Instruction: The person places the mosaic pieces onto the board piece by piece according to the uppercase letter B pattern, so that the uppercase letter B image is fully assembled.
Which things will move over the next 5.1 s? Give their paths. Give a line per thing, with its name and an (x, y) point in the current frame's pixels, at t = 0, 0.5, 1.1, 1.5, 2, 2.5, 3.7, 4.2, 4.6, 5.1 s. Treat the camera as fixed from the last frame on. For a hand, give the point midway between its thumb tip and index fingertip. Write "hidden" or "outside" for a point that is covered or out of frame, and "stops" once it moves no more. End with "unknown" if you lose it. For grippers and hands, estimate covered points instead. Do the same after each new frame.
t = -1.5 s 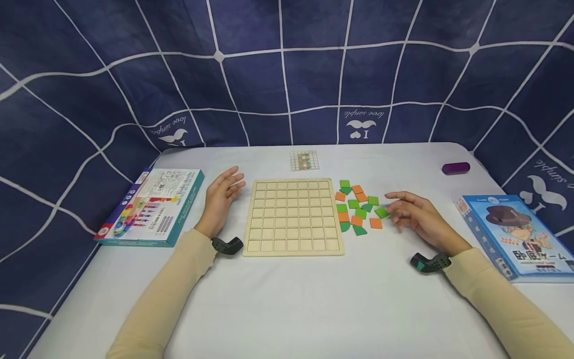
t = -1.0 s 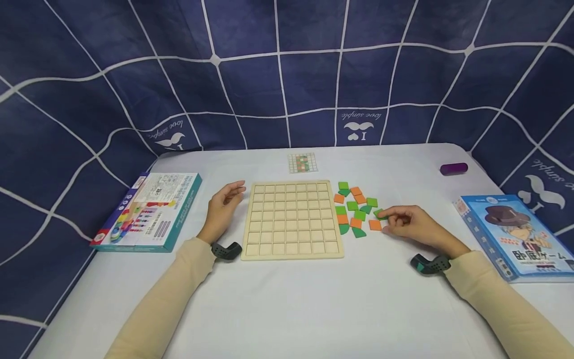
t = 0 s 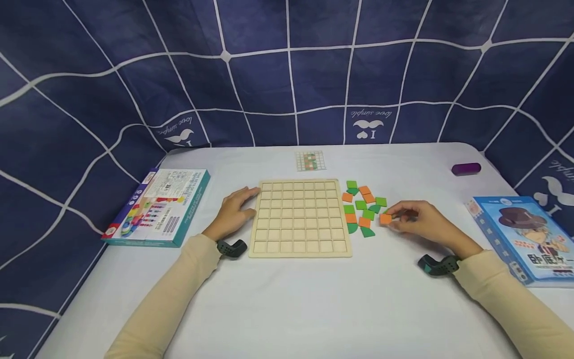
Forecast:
orange square tile: (386, 218) (376, 210) (355, 198) (340, 193) (324, 189) (307, 187) (288, 189) (288, 193) stops
right hand: (389, 222) (380, 213) (359, 200) (342, 196) (325, 190) (307, 188) (288, 190) (287, 195) (287, 193) (304, 176)

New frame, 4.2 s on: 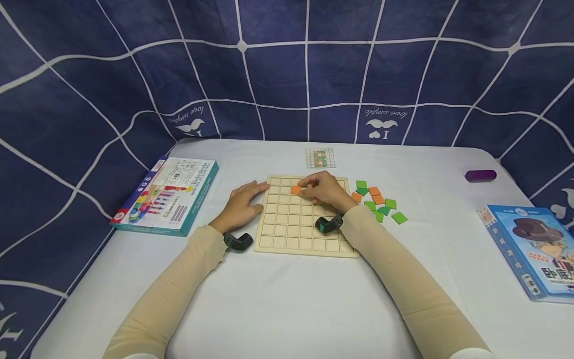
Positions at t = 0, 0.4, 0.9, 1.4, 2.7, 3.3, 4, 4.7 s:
light green square tile: (361, 183) (361, 183) (361, 183) (361, 183) (363, 181) (363, 179) (360, 173) (339, 168)
right hand: (296, 191) (296, 190) (314, 173) (349, 162) (366, 178) (367, 181) (363, 175) (341, 171)

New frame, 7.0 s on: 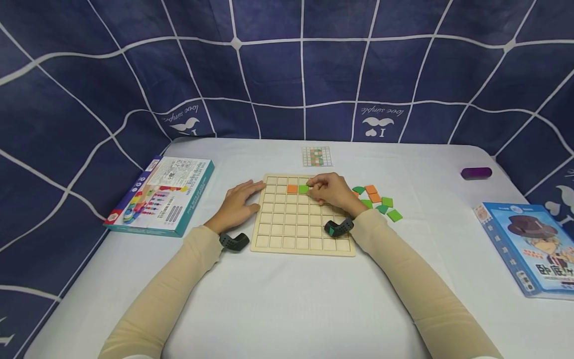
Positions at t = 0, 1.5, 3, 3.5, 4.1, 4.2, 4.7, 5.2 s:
dark green quarter-circle tile: (359, 189) (359, 189) (360, 188) (346, 184) (326, 185) (323, 186) (316, 188) (314, 190)
right hand: (304, 190) (352, 182) (360, 187) (345, 182) (326, 183) (323, 184) (314, 185) (312, 188)

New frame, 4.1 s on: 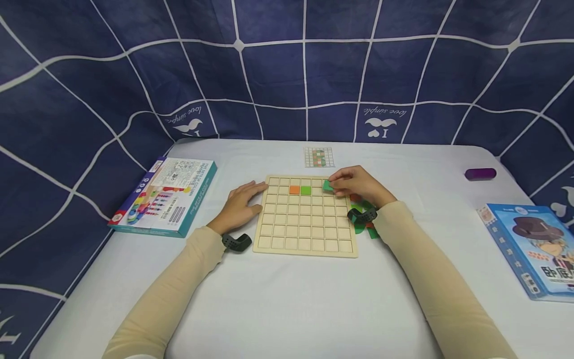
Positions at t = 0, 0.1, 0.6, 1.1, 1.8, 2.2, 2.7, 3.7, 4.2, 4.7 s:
dark green quarter-circle tile: (328, 185) (325, 186) (318, 189) stops
light green square tile: (369, 205) (369, 205) (369, 205) (369, 205) (369, 205) (369, 205) (369, 205) (368, 202) (368, 201) (359, 192)
right hand: (328, 184) (325, 185) (316, 186) (314, 189) (320, 185) (340, 188) (358, 193) (369, 200) (371, 204) (363, 194)

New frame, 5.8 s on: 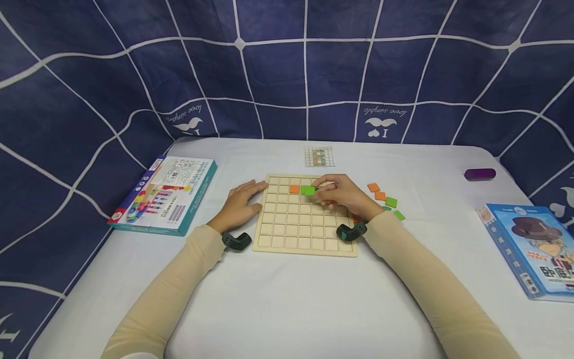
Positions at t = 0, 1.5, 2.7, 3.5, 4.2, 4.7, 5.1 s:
light green square tile: (310, 190) (294, 198) stops
right hand: (311, 192) (294, 199) (322, 185) (357, 179) (358, 192) (358, 197) (361, 195)

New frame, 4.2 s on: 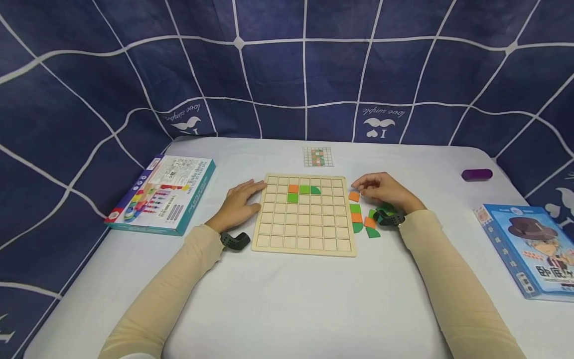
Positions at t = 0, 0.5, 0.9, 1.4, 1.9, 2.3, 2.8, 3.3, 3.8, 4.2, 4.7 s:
orange square tile: (354, 196) (355, 197) (356, 193) (355, 188) (341, 182) (327, 182) (317, 183) (317, 193) (315, 198) stops
right hand: (356, 192) (356, 197) (359, 195) (358, 191) (344, 184) (328, 184) (319, 186) (319, 195) stops

